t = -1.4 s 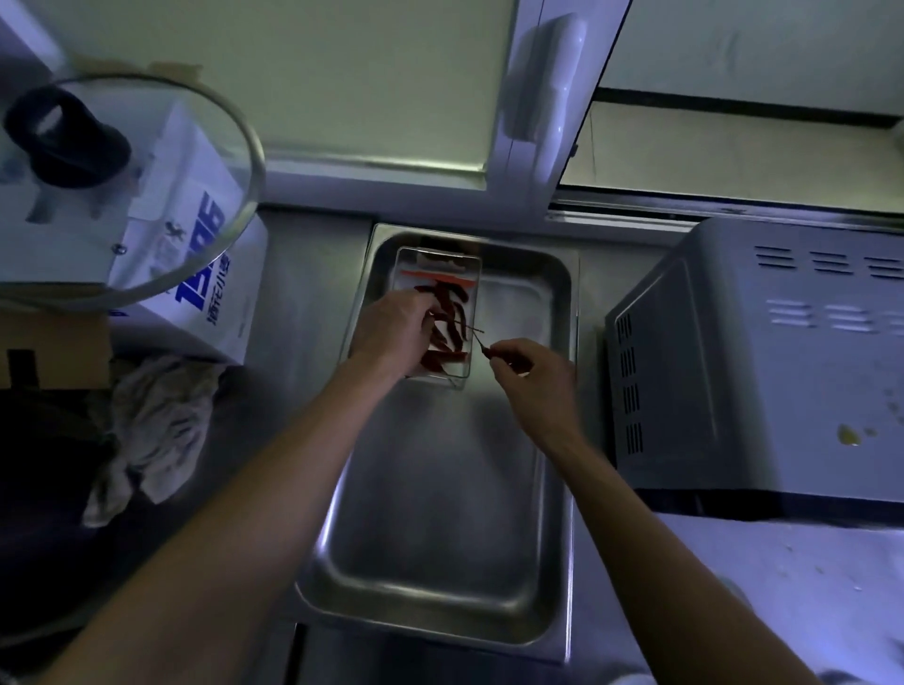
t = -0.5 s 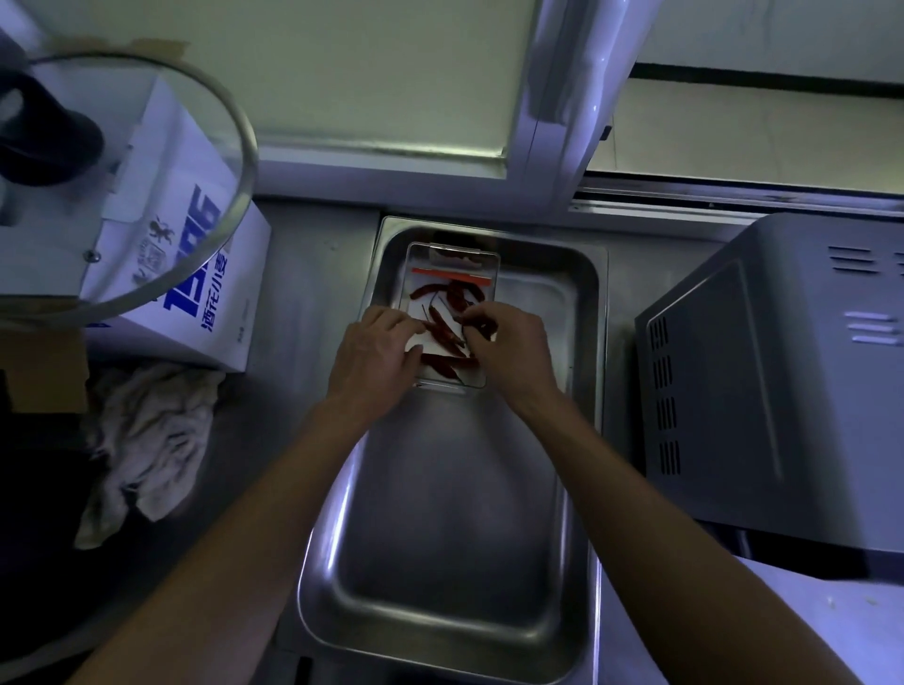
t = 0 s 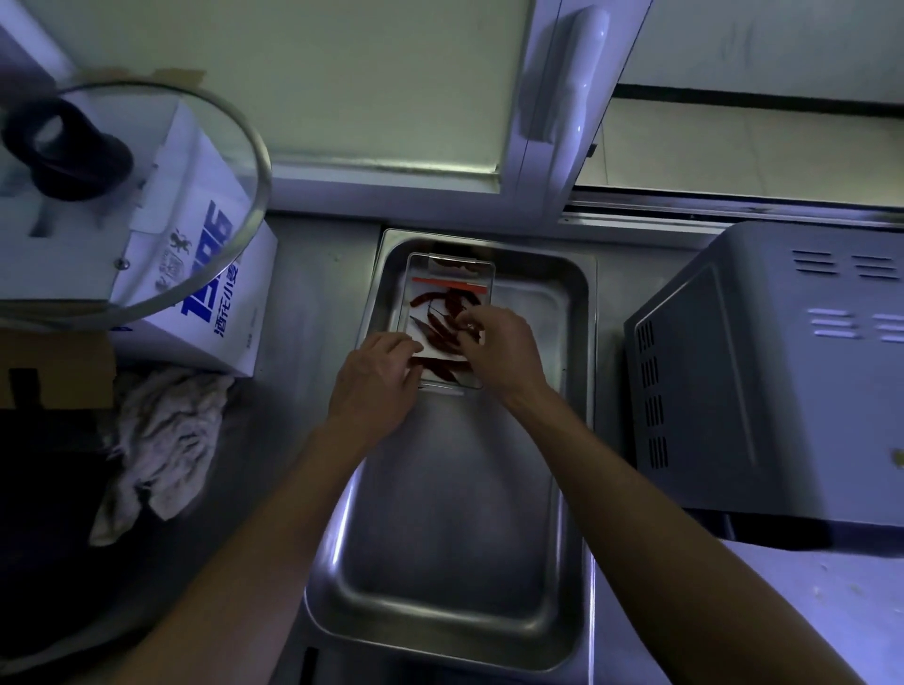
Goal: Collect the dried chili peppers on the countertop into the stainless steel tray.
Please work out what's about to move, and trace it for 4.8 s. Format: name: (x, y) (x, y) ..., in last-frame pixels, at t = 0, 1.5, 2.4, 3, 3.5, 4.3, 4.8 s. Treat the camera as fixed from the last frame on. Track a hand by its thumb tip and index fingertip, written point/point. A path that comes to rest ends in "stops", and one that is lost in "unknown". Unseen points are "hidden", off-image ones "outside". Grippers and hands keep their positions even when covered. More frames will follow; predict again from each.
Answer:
left hand: (416, 370)/(416, 352) outside outside outside outside outside outside
right hand: (464, 332)/(457, 324) outside outside outside outside outside outside

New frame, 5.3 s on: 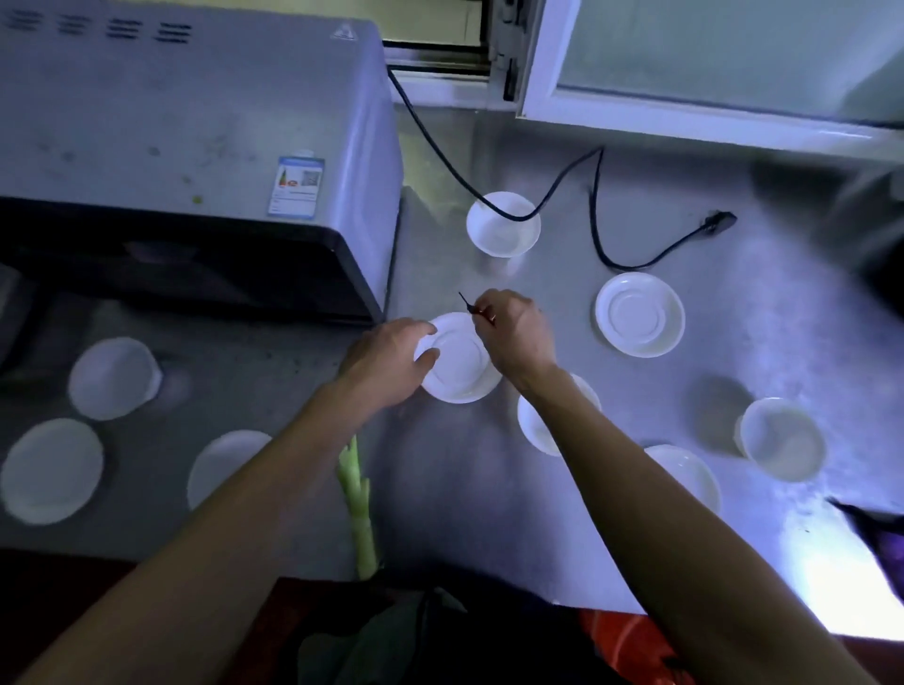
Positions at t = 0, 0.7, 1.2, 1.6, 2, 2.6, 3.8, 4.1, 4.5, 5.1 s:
dried red chili pepper: (476, 311) (114, 513) outside outside outside outside outside outside outside hidden
left hand: (435, 350)/(433, 332) (53, 571)/(60, 528) outside outside outside outside outside outside outside outside
right hand: (487, 314)/(481, 314) (113, 520)/(127, 514) outside outside outside outside outside outside outside outside

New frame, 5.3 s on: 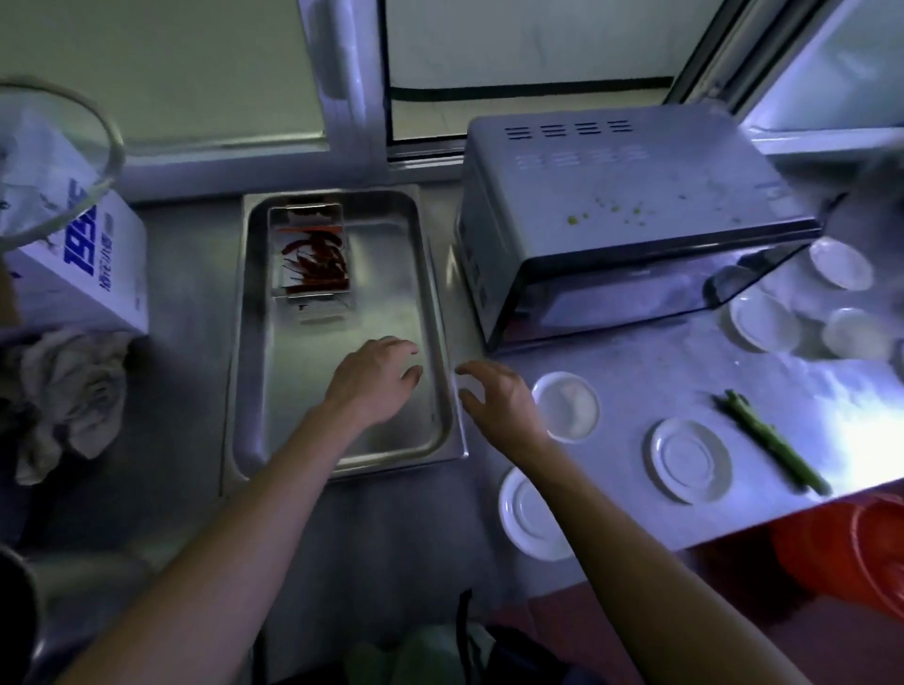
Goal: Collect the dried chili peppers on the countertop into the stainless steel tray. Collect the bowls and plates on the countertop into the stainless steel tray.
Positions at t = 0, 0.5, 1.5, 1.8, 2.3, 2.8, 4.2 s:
small white bowl: (565, 407) (565, 407) (565, 407) (565, 407) (591, 402) (774, 407) (821, 364)
left hand: (420, 365)/(416, 346) (573, 489)/(569, 456) (594, 448)/(592, 403) (595, 441)/(592, 377) (618, 435)/(610, 375) (800, 448)/(795, 383) (848, 394)/(836, 347)
right hand: (466, 396)/(460, 374) (620, 520)/(616, 488) (651, 489)/(645, 460) (643, 455)/(635, 433) (679, 446)/(669, 424) (859, 462)/(848, 440) (890, 367)/(883, 333)

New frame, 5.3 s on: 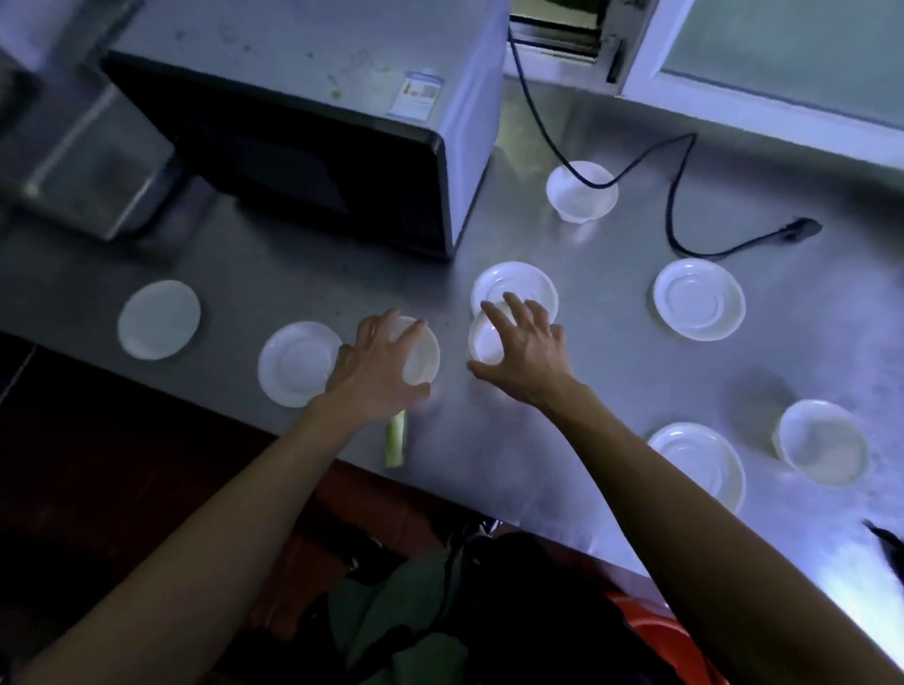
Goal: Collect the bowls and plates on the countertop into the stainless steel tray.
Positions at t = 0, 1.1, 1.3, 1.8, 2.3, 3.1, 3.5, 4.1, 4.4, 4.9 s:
small white bowl: (405, 352) outside outside outside outside (25, 126) (50, 108) (89, 106) (83, 99) (56, 95)
small white bowl: (501, 338) (36, 420) outside outside outside (66, 143) (79, 140) (107, 128) (111, 118) (76, 96)
left hand: (430, 385)/(420, 318) outside outside outside outside (47, 159)/(56, 107) (71, 142)/(84, 91) (104, 134)/(122, 96) (94, 122)/(109, 93) (32, 112)/(44, 93)
right hand: (471, 367)/(488, 303) (22, 474)/(3, 397) outside outside outside (18, 151)/(57, 109) (29, 141)/(77, 107) (60, 129)/(106, 98) (63, 119)/(109, 88) (41, 97)/(70, 58)

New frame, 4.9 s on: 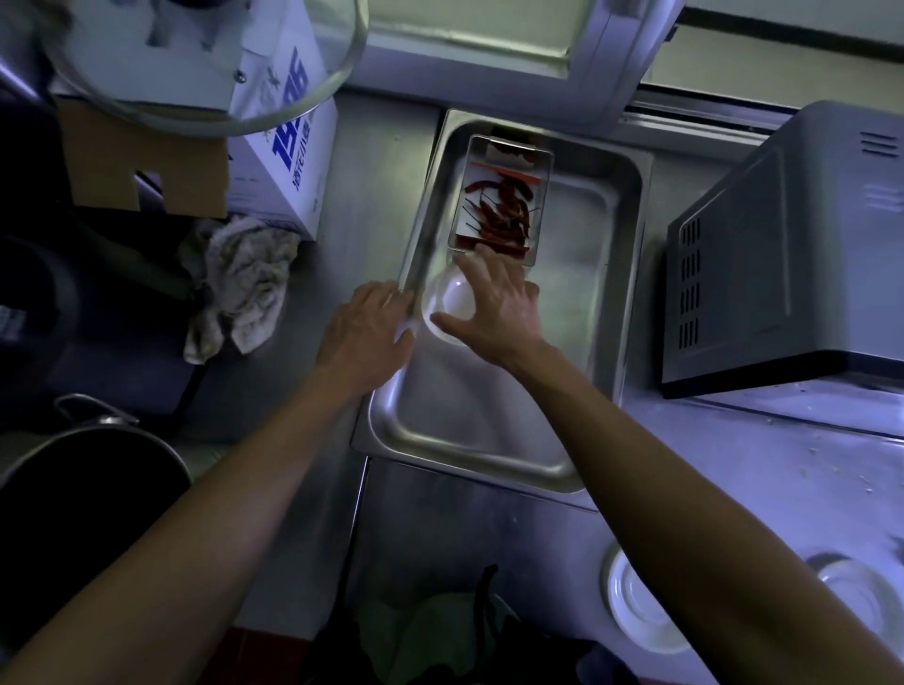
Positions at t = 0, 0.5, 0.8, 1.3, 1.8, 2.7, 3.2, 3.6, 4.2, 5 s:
left hand: (406, 333)/(404, 298) (399, 328)/(398, 295) (398, 324)/(397, 291) (424, 349)/(432, 307) (529, 427)/(535, 385) outside outside outside outside outside
right hand: (435, 318)/(460, 255) (423, 330)/(444, 274) (421, 325)/(443, 273) (473, 348)/(487, 306) (605, 452)/(623, 405) outside outside outside outside outside

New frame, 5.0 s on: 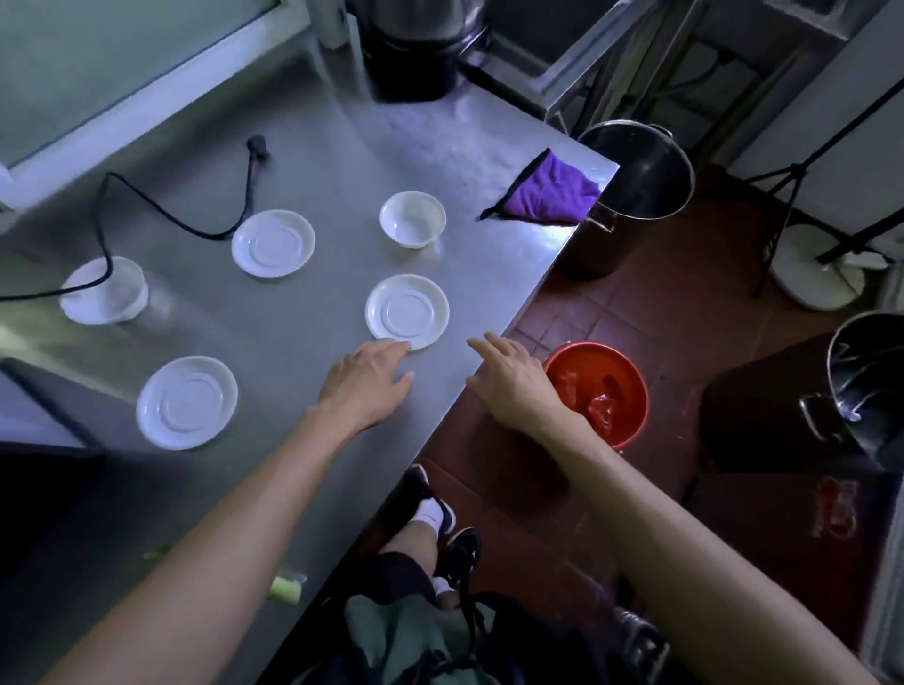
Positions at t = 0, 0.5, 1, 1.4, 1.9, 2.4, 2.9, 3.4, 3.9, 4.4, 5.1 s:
small white bowl: (412, 219) (412, 219) (412, 219) (398, 218) (304, 226) (210, 249) (203, 253) (223, 263) (230, 269) (243, 260) (327, 342)
small white bowl: (105, 291) (105, 291) (105, 291) (105, 291) (105, 291) (105, 291) (119, 294) (160, 318) (170, 318) (175, 314) (257, 424)
left hand: (409, 370)/(407, 339) (364, 304)/(361, 284) (367, 278)/(356, 264) (360, 261)/(344, 251) (266, 280)/(249, 277) (170, 309)/(134, 293) (175, 313)/(147, 302) (186, 325)/(164, 316) (205, 313)/(147, 288) (215, 317)/(154, 279) (308, 420)/(233, 385)
right hand: (473, 379)/(473, 339) (418, 292)/(416, 260) (406, 257)/(393, 210) (399, 251)/(375, 205) (313, 262)/(270, 211) (220, 285)/(172, 233) (212, 289)/(166, 238) (232, 300)/(187, 248) (233, 304)/(198, 249) (244, 302)/(208, 239) (338, 389)/(289, 327)

